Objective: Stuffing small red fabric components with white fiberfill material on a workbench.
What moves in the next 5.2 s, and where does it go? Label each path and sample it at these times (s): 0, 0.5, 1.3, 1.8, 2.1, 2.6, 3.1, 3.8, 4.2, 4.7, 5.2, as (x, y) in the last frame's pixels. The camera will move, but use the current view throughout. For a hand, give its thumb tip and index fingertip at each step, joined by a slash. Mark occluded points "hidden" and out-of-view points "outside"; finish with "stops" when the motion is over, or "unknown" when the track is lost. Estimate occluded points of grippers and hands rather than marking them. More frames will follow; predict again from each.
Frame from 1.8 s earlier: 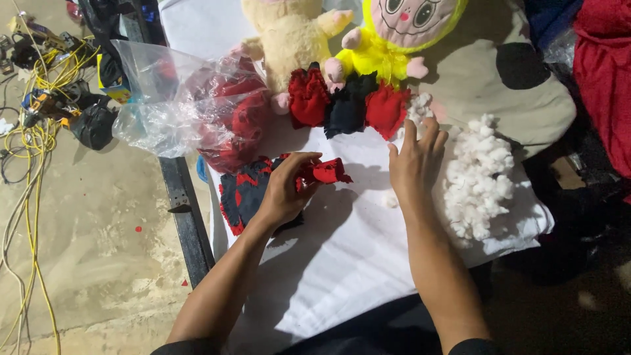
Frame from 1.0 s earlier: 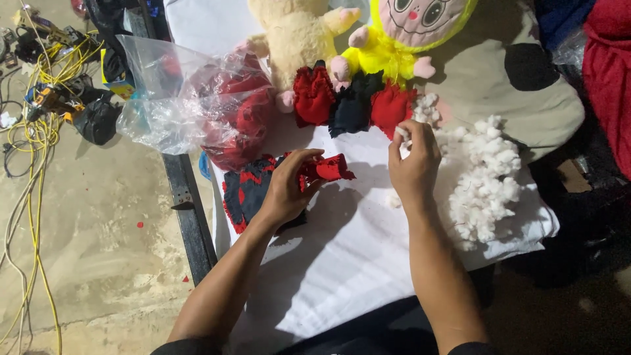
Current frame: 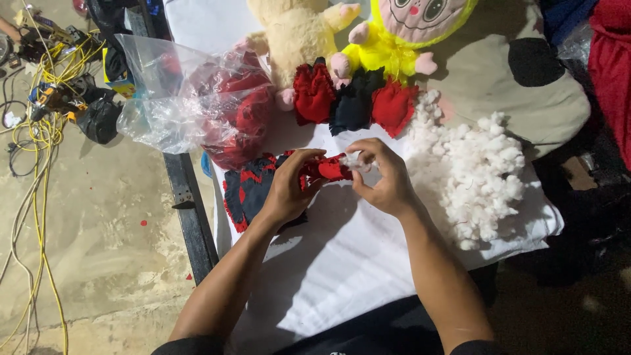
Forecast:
small red fabric pouch: (330, 168) (327, 171) (325, 180) (322, 182) (323, 182) (323, 188) (323, 185) (328, 170) stops
left hand: (325, 180)/(324, 151) (332, 180)/(332, 157) (318, 166)/(327, 166) (319, 165)/(327, 165) (314, 163)/(321, 170) (318, 169)/(322, 180) (308, 165)/(314, 177) (324, 190)/(322, 141) (322, 186)/(320, 140) (324, 187)/(322, 142) (326, 187)/(324, 143)
right hand: (354, 170)/(349, 147) (338, 170)/(338, 171) (331, 177)/(333, 173) (324, 195)/(332, 191) (324, 198)/(331, 191) (326, 202)/(340, 205) (321, 201)/(332, 192) (348, 165)/(354, 151) (408, 130)/(427, 103) (412, 116)/(421, 107) (412, 111)/(420, 104)

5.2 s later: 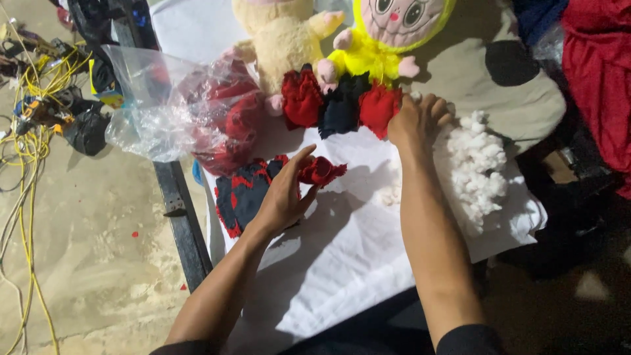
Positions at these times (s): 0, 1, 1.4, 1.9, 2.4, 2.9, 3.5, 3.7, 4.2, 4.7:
white fiberfill tuft: hidden (361, 145) (366, 157) (366, 157) (366, 157) (327, 168) (320, 158) (320, 158) (324, 165) (327, 171)
left hand: (317, 188)/(312, 145) (312, 184)/(306, 141) (311, 183)/(306, 141) (311, 184)/(307, 142) (312, 184)/(309, 144) (313, 187)/(315, 148) (309, 172)/(313, 159) (308, 168)/(313, 159) (306, 168)/(315, 160) (307, 169)/(317, 163)
right hand: (397, 110)/(405, 104) (358, 152)/(351, 135) (355, 165)/(362, 158) (359, 167)/(349, 156) (350, 153)/(353, 146) (325, 171)/(333, 166) (323, 177)/(321, 167) (329, 167)/(324, 166) (324, 170)/(326, 167) (318, 188)/(326, 184)

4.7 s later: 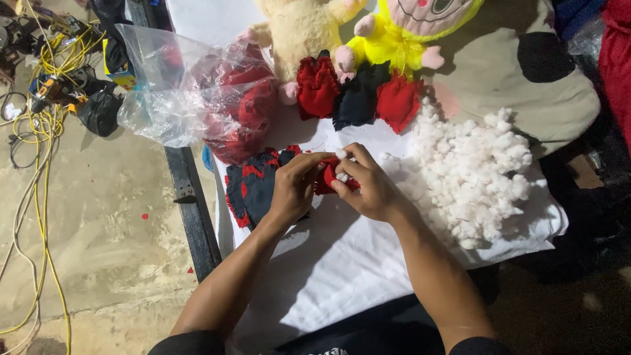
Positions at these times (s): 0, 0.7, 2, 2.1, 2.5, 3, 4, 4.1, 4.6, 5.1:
small red fabric pouch: (328, 177) (327, 172) (324, 168) (324, 168) (323, 167) (320, 167) (297, 159) (292, 157) (307, 157) (321, 169)
left hand: (321, 163)/(332, 157) (319, 161)/(330, 153) (313, 158)/(325, 158) (313, 158)/(326, 158) (313, 159)/(324, 158) (312, 158)/(323, 154) (275, 144)/(290, 146) (268, 144)/(284, 144) (291, 145)/(298, 143) (315, 159)/(320, 154)
right hand: (332, 182)/(339, 179) (336, 168)/(333, 144) (326, 177)/(332, 165) (328, 175)/(332, 165) (328, 175)/(335, 172) (328, 176)/(327, 168) (350, 155)/(357, 135) (346, 160)/(349, 137) (338, 159)/(334, 152) (326, 165)/(329, 163)

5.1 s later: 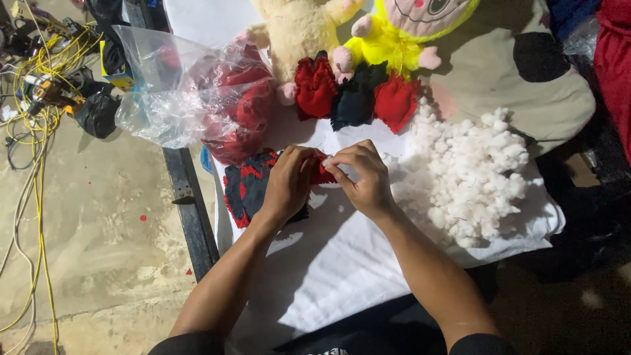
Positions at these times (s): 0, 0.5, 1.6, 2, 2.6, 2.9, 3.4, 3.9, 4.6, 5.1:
small red fabric pouch: (319, 169) (322, 176) (324, 164) (322, 161) (325, 157) stops
white fiberfill tuft: hidden hidden hidden hidden hidden (381, 157) (367, 156) (361, 165) (371, 165) (362, 163)
left hand: (314, 159)/(319, 154) (316, 165)/(323, 161) (321, 174)/(325, 141) (319, 167)/(321, 145) stops
right hand: (325, 165)/(328, 163) (336, 180)/(333, 187) (336, 178)/(337, 171) (348, 171)/(344, 167) (375, 171)/(386, 158) (378, 161)/(376, 156) (371, 167)/(367, 155) (367, 174)/(362, 171) (373, 175)/(371, 168) (368, 164)/(355, 163)

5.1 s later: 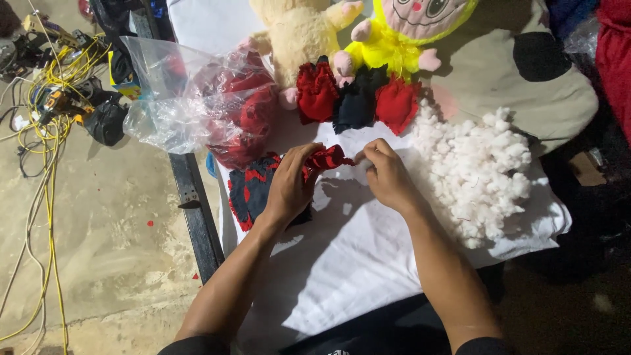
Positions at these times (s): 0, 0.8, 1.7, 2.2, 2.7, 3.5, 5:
white fiberfill tuft: (364, 165) hidden (354, 157) (340, 158) (337, 156) hidden hidden
left hand: (323, 168)/(319, 146) (324, 168)/(320, 145) (325, 172)/(327, 148) (327, 174)/(327, 149) (327, 172)/(324, 147) (332, 175)/(331, 151) (328, 171)/(323, 142)
right hand: (370, 166)/(357, 164) (361, 168)/(364, 141) (353, 164)/(350, 158) (341, 166)/(343, 163) (339, 172)/(346, 157) (340, 173)/(347, 174) (338, 173)/(349, 182)

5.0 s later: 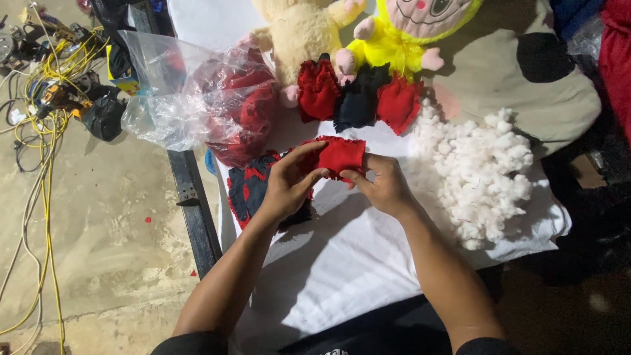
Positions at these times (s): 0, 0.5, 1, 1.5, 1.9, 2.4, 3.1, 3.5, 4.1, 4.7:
small red fabric pouch: (337, 157) (324, 160) (326, 162) (324, 160) (327, 161) (330, 162) (328, 162) (325, 179) (326, 187) (325, 181)
white fiberfill tuft: hidden hidden hidden (369, 160) (355, 159) hidden hidden hidden hidden hidden
left hand: (328, 170)/(324, 141) (321, 163)/(321, 139) (315, 160)/(317, 138) (319, 163)/(317, 137) (324, 166)/(321, 138) (331, 172)/(325, 140) (333, 170)/(321, 138) (325, 164)/(326, 160) (321, 165)/(321, 165) (322, 169)/(323, 166)
right hand: (338, 172)/(349, 182) (363, 155)/(372, 150) (354, 176)/(346, 160) (364, 158)/(362, 156) (346, 164)/(365, 149) (333, 175)/(347, 173) (339, 168)/(346, 177) (328, 184)/(332, 174) (328, 179)/(344, 190) (326, 181)/(337, 187)

